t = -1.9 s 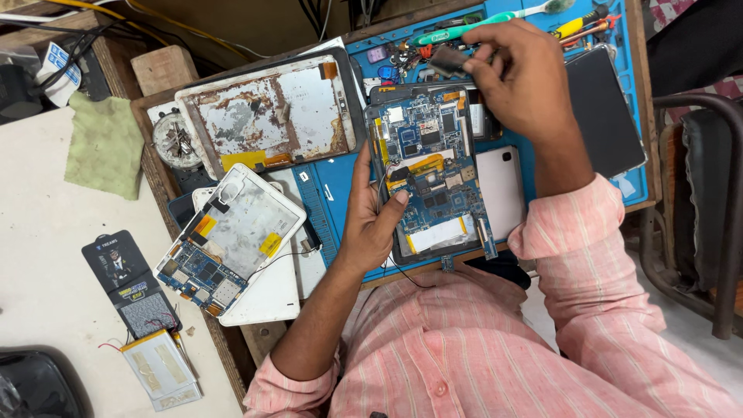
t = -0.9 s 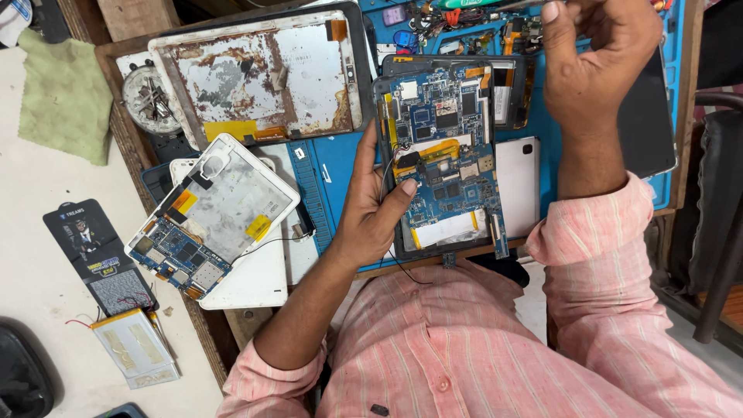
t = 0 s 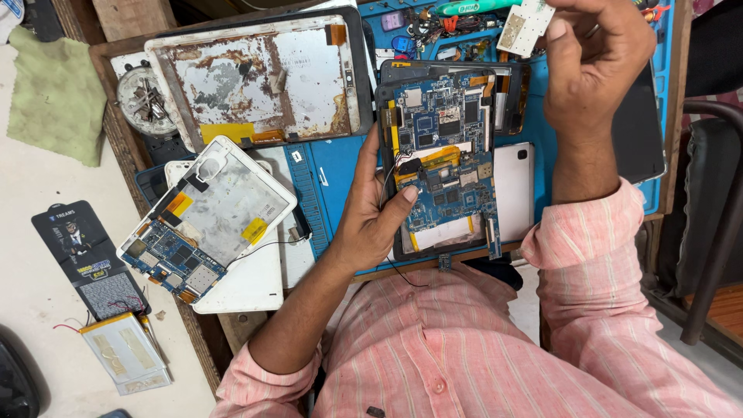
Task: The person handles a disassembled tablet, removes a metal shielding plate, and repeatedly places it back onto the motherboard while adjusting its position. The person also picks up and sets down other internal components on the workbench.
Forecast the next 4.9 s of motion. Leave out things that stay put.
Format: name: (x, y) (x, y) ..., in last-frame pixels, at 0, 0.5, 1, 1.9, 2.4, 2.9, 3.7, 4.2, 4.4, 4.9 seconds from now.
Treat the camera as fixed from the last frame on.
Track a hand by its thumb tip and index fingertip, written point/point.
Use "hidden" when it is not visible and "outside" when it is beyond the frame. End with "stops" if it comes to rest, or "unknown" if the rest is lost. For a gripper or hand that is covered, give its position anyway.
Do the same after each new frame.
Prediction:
black tablet with exposed blue motherboard: (440, 165) (439, 163) (436, 162) (396, 127) (402, 113) (398, 114) (429, 174) (430, 178) (428, 177) (415, 155)
small metal shielding plate: (525, 28) (539, 20) (551, 12) outside outside outside outside (542, 40) (541, 76) (564, 168)
left hand: (414, 188)/(383, 121) (412, 184)/(380, 117) (410, 183)/(378, 115) (375, 91)/(334, 41) (376, 92)/(329, 44) (383, 113)/(336, 62) (399, 183)/(369, 112) (399, 189)/(368, 116) (398, 187)/(367, 119) (388, 177)/(352, 108)
right hand: (560, 10)/(554, 5) (552, 7)/outside (569, 7)/outside outside outside outside (535, 28)/outside (535, 63)/(555, 9) (536, 101)/(558, 65) (556, 190)/(582, 163)

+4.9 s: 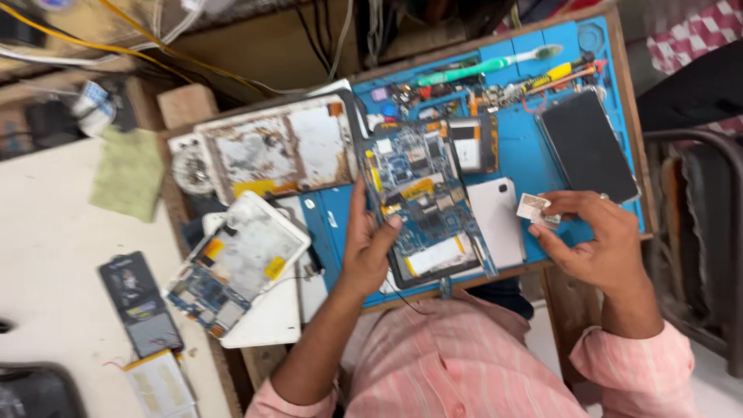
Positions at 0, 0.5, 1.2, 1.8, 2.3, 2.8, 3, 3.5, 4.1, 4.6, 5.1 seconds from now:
black tablet with exposed blue motherboard: (418, 203) (426, 204) (434, 205) stops
small metal shielding plate: (536, 210) (535, 229) (486, 225) (456, 230) (443, 235) (452, 237) (473, 228) (527, 216) (471, 220) (442, 227) (440, 231)
left hand: (397, 220)/(369, 170) (407, 219)/(381, 167) (413, 218)/(387, 167) stops
right hand: (533, 228)/(549, 206) (531, 248)/(536, 213) (489, 245)/(493, 204) (462, 257)/(465, 232) (451, 259)/(454, 239) (459, 256)/(467, 241) (478, 246)/(488, 230) (535, 216)/(561, 210) (486, 225)/(488, 189) (459, 246)/(449, 212) (452, 250)/(448, 215)

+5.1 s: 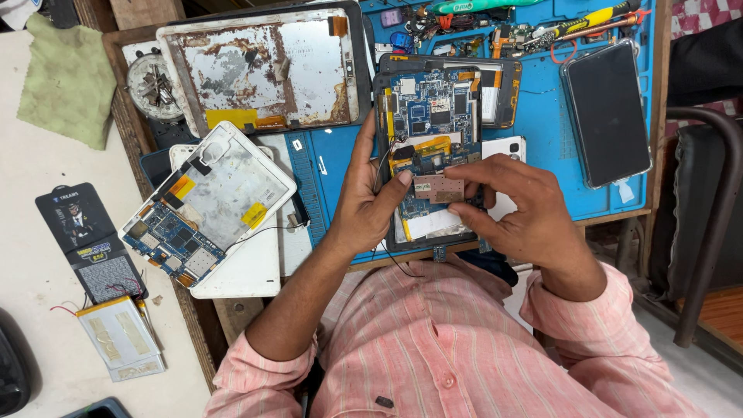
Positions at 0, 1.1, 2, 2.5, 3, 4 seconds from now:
right hand: (450, 210)/(450, 170) (463, 219)/(464, 177) (460, 219)/(461, 176) stops

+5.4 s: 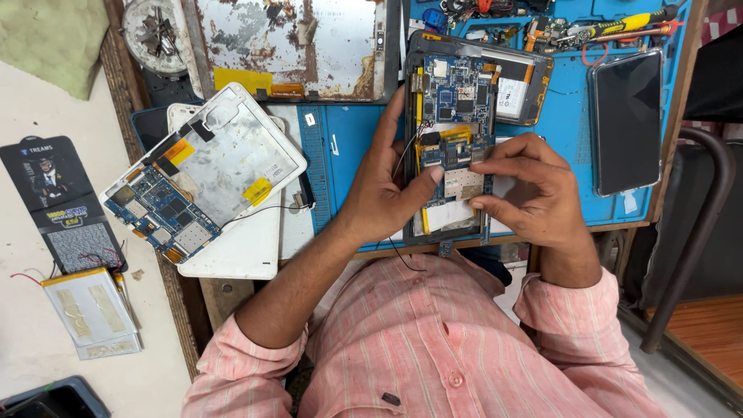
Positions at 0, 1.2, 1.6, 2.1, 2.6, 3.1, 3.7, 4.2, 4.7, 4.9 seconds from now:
black tablet with exposed blue motherboard: (449, 149) (450, 146) (452, 144) (450, 145) (449, 145) (445, 140) (444, 135) stops
small metal shielding plate: (463, 183) (462, 189) (463, 190) (461, 188) (462, 187) (449, 179) (443, 175) (459, 170) (460, 178) (461, 179)
left hand: (438, 170)/(403, 87) (445, 189)/(400, 89) (445, 194)/(405, 91) (443, 192)/(402, 89) (443, 188)/(400, 88) (442, 178)/(405, 83) (437, 174)/(396, 84) (438, 175)/(369, 83) (439, 186)/(380, 94) (439, 189)/(383, 95)
right hand: (469, 208)/(478, 165) (470, 207)/(485, 169) (471, 209)/(487, 175) (470, 207)/(491, 172) (473, 211)/(497, 172) (531, 206)/(531, 178) (539, 210)/(525, 184) (486, 198)/(503, 167) (473, 194)/(489, 160) (474, 193)/(491, 161)

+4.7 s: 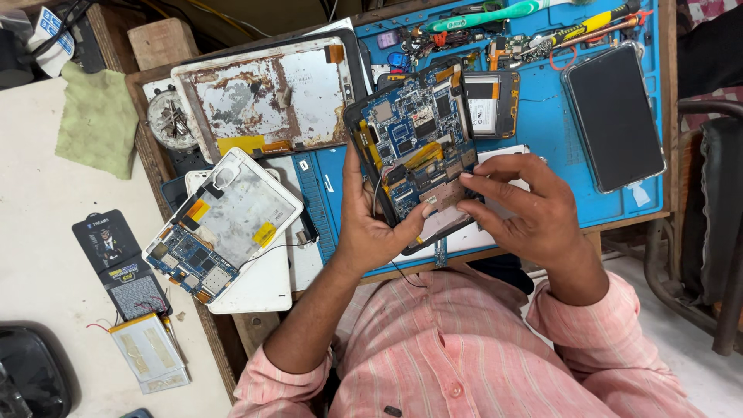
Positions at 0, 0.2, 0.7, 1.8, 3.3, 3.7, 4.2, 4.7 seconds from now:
small metal shielding plate: (442, 196) (444, 197) (446, 198) (434, 192) (421, 195) (417, 192) (418, 191) (425, 194)
left hand: (426, 206)/(357, 133) (426, 209)/(360, 133) (427, 209)/(364, 135) (417, 196)/(357, 124) (406, 186)/(357, 123) (403, 182)/(354, 122) (402, 182)/(355, 120) (397, 183)/(357, 122)
right hand: (461, 209)/(466, 176) (460, 208)/(468, 177) (460, 214)/(468, 178) (466, 198)/(478, 178) (435, 210)/(426, 186) (434, 206)/(421, 188) (447, 200)/(428, 196) (458, 198)/(455, 185)

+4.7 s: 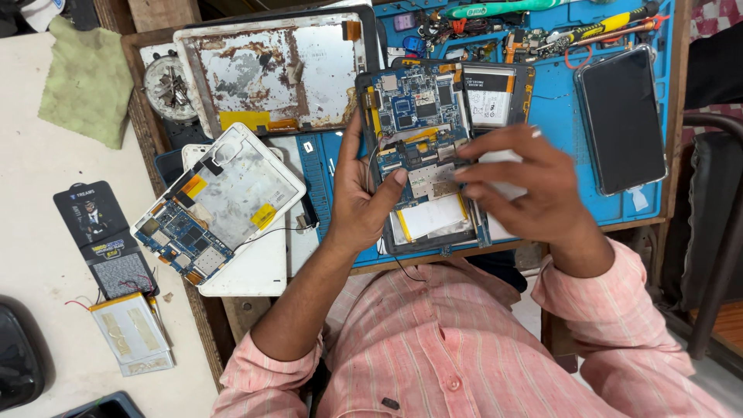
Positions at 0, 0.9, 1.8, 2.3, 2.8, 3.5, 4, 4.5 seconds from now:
black tablet with exposed blue motherboard: (419, 157) (424, 145) (426, 139) (426, 142) (427, 140) (431, 144) (419, 147) (420, 147)
small metal shielding plate: (433, 180) (443, 176) (444, 174) (443, 179) (441, 178) (447, 173) (435, 173) (437, 175)
left hand: (403, 169)/(365, 103) (417, 174)/(361, 106) (431, 182)/(365, 105) (431, 185)/(365, 109) (434, 190)/(367, 108) (417, 176)/(366, 105) stops
right hand: (466, 186)/(465, 172) (447, 193)/(480, 103) (446, 187)/(487, 102) (461, 168)/(489, 105) (455, 168)/(489, 107) (455, 173)/(484, 105) (447, 190)/(448, 165) (444, 186)/(439, 164)

